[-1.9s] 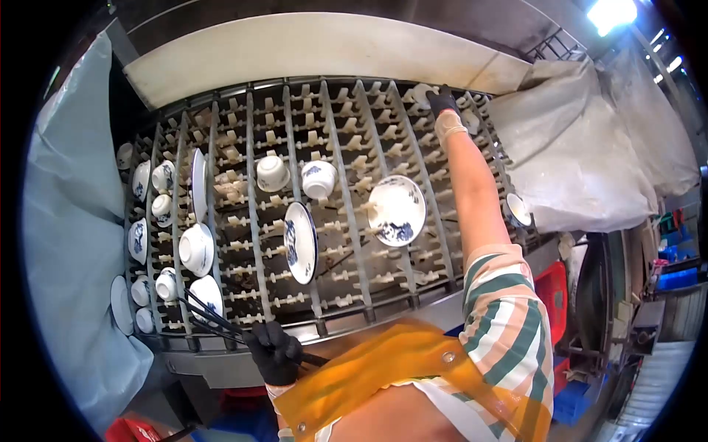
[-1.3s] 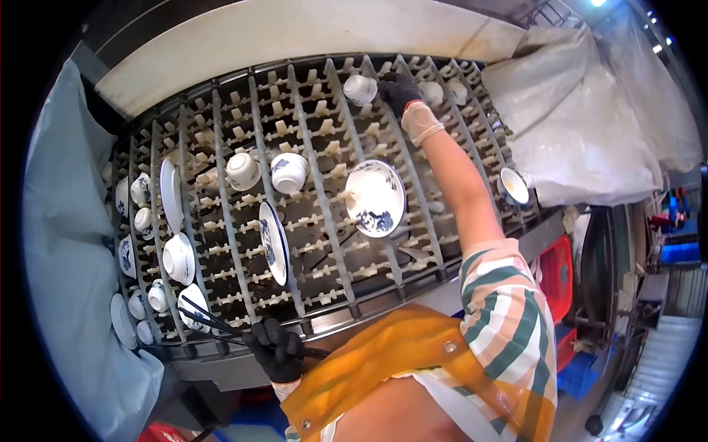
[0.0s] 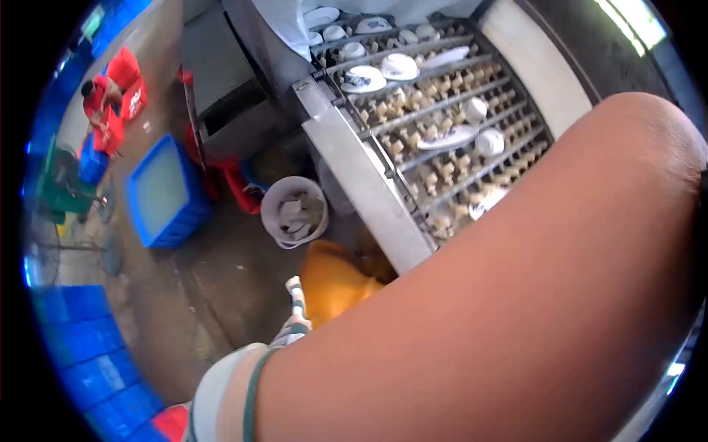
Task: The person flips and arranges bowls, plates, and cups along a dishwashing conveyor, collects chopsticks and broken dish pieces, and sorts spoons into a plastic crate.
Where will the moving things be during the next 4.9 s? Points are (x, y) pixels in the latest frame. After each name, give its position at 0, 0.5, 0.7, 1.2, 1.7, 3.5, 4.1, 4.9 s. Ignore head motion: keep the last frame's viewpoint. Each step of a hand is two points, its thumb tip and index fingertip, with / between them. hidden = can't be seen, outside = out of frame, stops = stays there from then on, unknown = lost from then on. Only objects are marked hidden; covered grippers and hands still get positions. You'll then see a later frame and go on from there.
bundle of black chopsticks: hidden (524, 305) (494, 324) (492, 331) (502, 331) (509, 338) (509, 346) (514, 354)
single black chopstick: hidden hidden hidden hidden outside (407, 408) (459, 425) (482, 435)
left hand: (543, 249)/(542, 239) (522, 307)/(517, 300) (487, 328)/(487, 320) outside outside (439, 317)/(459, 308) (494, 366)/(504, 366) (512, 385)/(519, 385)
right hand: (477, 273)/(485, 263) (498, 311)/(502, 299) (496, 314)/(487, 306) (508, 315)/(504, 317) (511, 317)/(505, 322) (514, 331)/(510, 329) (516, 337)/(511, 336) (519, 346)/(515, 346)

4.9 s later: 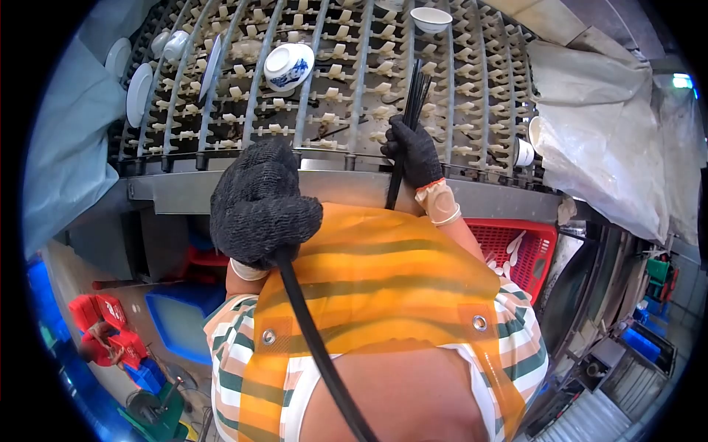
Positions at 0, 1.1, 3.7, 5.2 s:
bundle of black chopsticks: (407, 135) (436, 139) (378, 172) (426, 187)
single black chopstick: (310, 331) (379, 334) hidden hidden
small white bowl: (430, 19) (430, 19) (414, 4) (467, 80)
small white cup: (523, 152) (523, 152) (523, 152) (489, 151)
left hand: (302, 206)/(307, 196) (378, 211)/(380, 200) (338, 142)/(353, 145) (408, 149)/(410, 161)
right hand: (398, 121)/(398, 126) (429, 129)/(425, 127) (414, 24)/(415, 12) (484, 157)/(493, 136)

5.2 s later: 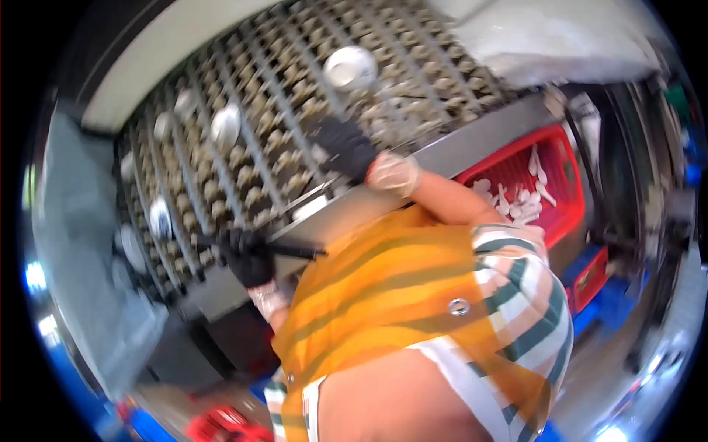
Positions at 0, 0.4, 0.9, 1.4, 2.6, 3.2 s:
bundle of black chopsticks: (263, 246) (302, 182) (541, 214) hidden hidden hidden
small white cup: (321, 152) (367, 174) stops
left hand: (220, 237)/(227, 245) (291, 162)/(301, 169) (368, 80)/(357, 55) (378, 85)/(363, 70) (462, 169)/(459, 139) (449, 167)/(447, 139)
right hand: (321, 163)/(311, 137) (341, 227)/(331, 219) (535, 208)/(528, 206) (637, 278)/(633, 276) (518, 200)/(526, 197) (508, 182)/(512, 181)

